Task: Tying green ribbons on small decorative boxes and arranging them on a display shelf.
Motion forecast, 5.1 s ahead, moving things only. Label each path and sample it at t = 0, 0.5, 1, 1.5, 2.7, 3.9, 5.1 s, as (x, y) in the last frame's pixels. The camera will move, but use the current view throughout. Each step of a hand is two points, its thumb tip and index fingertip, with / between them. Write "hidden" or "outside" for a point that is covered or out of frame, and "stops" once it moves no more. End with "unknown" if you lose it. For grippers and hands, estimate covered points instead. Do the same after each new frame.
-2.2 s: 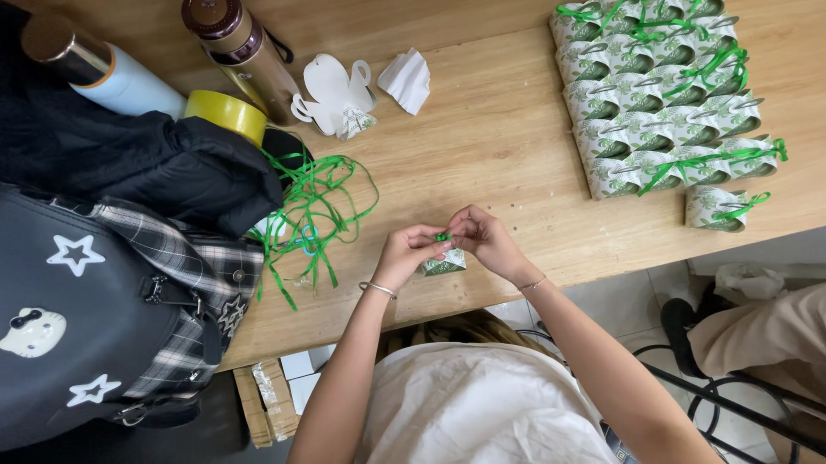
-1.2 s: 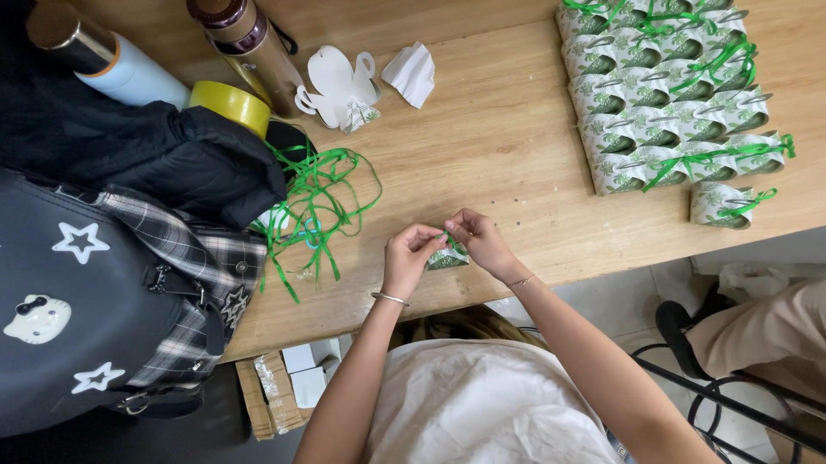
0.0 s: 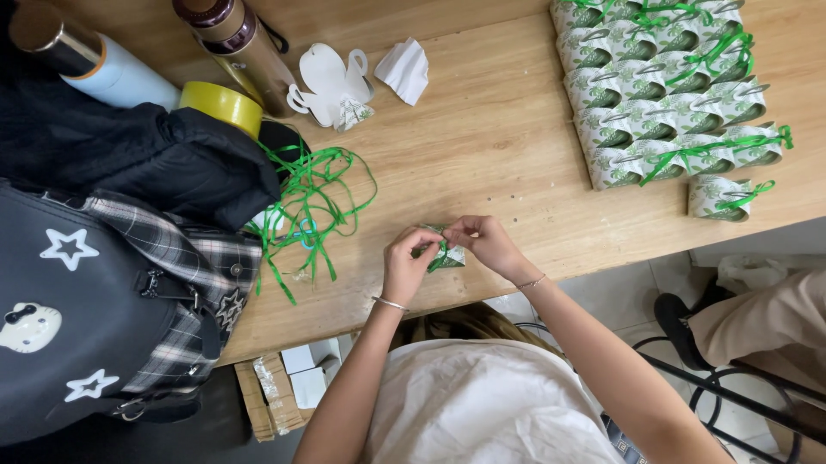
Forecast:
left hand: (438, 243)/(439, 237) (442, 244)/(441, 236) (441, 243)/(441, 237) (416, 245)/(418, 244) (408, 240)/(407, 240) (418, 245)/(406, 223) (428, 233)/(424, 223)
right hand: (449, 234)/(447, 237) (453, 236)/(450, 239) (455, 237)/(459, 240) (475, 234)/(477, 236) (482, 233)/(483, 238) (455, 248)/(447, 227) (454, 222)/(452, 228)

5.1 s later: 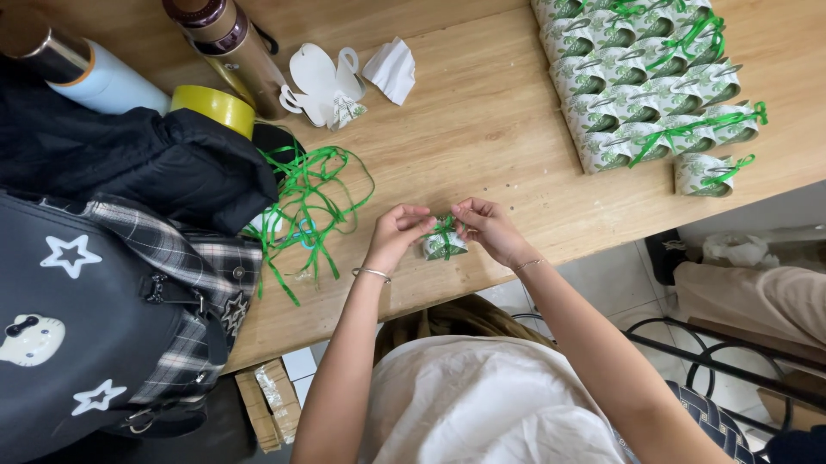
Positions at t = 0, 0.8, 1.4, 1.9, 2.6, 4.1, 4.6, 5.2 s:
small leaf-print gift box with green ribbon: (443, 240) (440, 237) (441, 235) (439, 241) (438, 237) (342, 301) (344, 391) outside
left hand: (431, 222)/(426, 213) (422, 223)/(409, 198) (435, 216)/(407, 196) (432, 242)/(430, 246) (432, 261)/(409, 247) (328, 291)/(305, 278) (313, 414)/(306, 396) outside
right hand: (457, 209)/(455, 215) (457, 219)/(443, 214) (462, 219)/(455, 212) (445, 233)/(440, 228) (451, 239)/(444, 212) (345, 278)/(322, 262) (299, 325)/(278, 316) outside

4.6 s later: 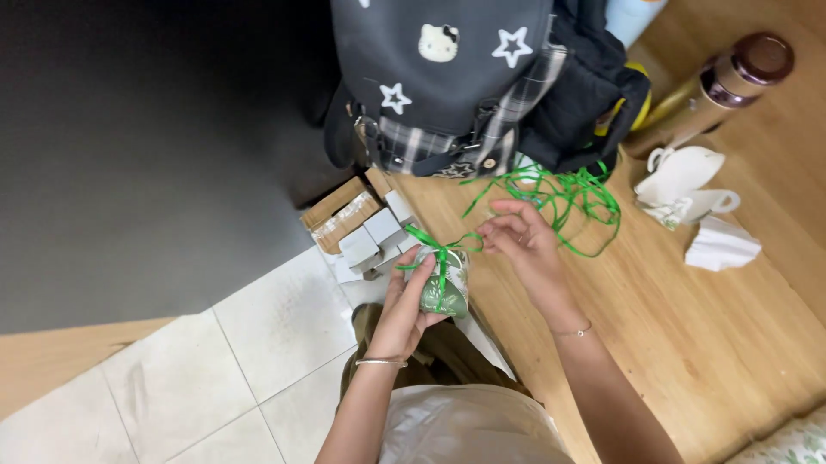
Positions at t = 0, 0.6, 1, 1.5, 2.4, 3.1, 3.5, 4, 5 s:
small leaf-print gift box with green ribbon: (441, 281) (249, 300) (66, 380) outside outside outside outside outside outside
left hand: (427, 261)/(421, 248) (202, 301)/(222, 277) (7, 401)/(43, 369) outside outside outside outside outside unknown
right hand: (492, 228)/(493, 208) (289, 248)/(285, 244) (68, 359)/(63, 345) outside outside outside outside outside unknown

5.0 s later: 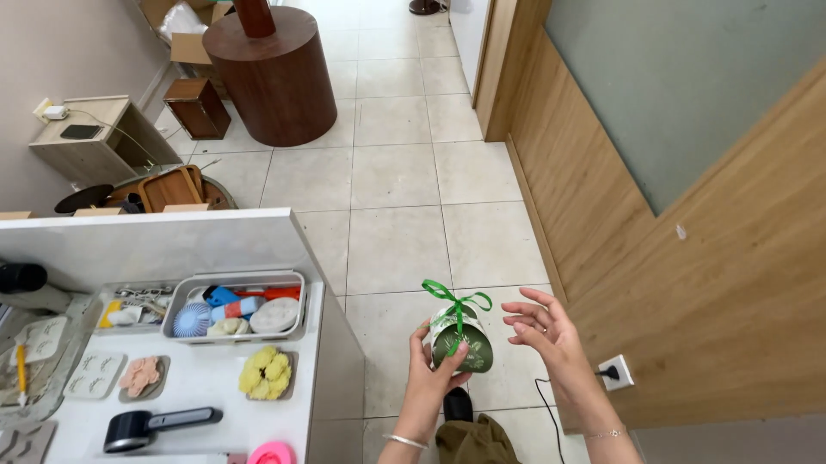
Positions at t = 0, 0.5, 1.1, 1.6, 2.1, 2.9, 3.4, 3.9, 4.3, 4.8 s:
small leaf-print gift box with green ribbon: (460, 340) (457, 173) (437, 60) (431, 5) outside outside outside outside outside outside
left hand: (463, 345)/(436, 322) (462, 170)/(437, 164) (423, 48)/(422, 53) outside/(419, 4) outside outside outside outside outside outside
right hand: (520, 326)/(521, 293) (478, 164)/(477, 139) (446, 53)/(455, 46) outside outside outside outside outside outside outside

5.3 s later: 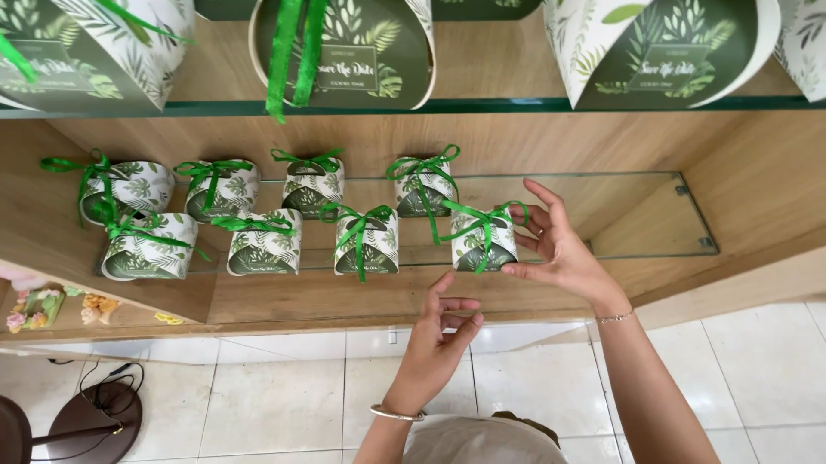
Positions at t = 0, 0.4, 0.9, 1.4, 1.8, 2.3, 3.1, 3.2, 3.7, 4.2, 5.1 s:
left hand: (478, 320)/(451, 273) (509, 349)/(505, 316) (708, 446)/(704, 435) outside outside outside outside outside outside outside outside
right hand: (506, 273)/(523, 183) (572, 278)/(607, 230) (741, 441)/(742, 427) outside outside outside outside outside outside outside outside

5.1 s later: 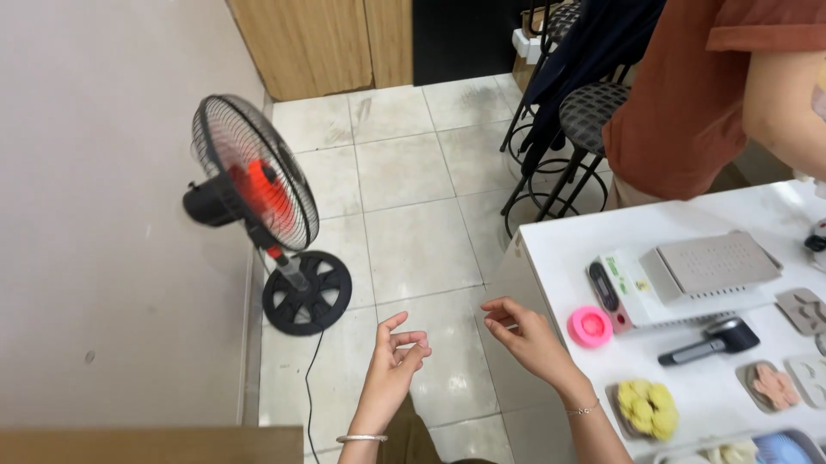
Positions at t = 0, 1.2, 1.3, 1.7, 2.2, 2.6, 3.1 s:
left hand: (421, 345)/(406, 318) (421, 34)/(412, 34) (426, 21)/(416, 24) outside outside outside outside
right hand: (487, 321)/(483, 311) (467, 34)/(468, 36) (469, 19)/(469, 21) outside outside outside outside

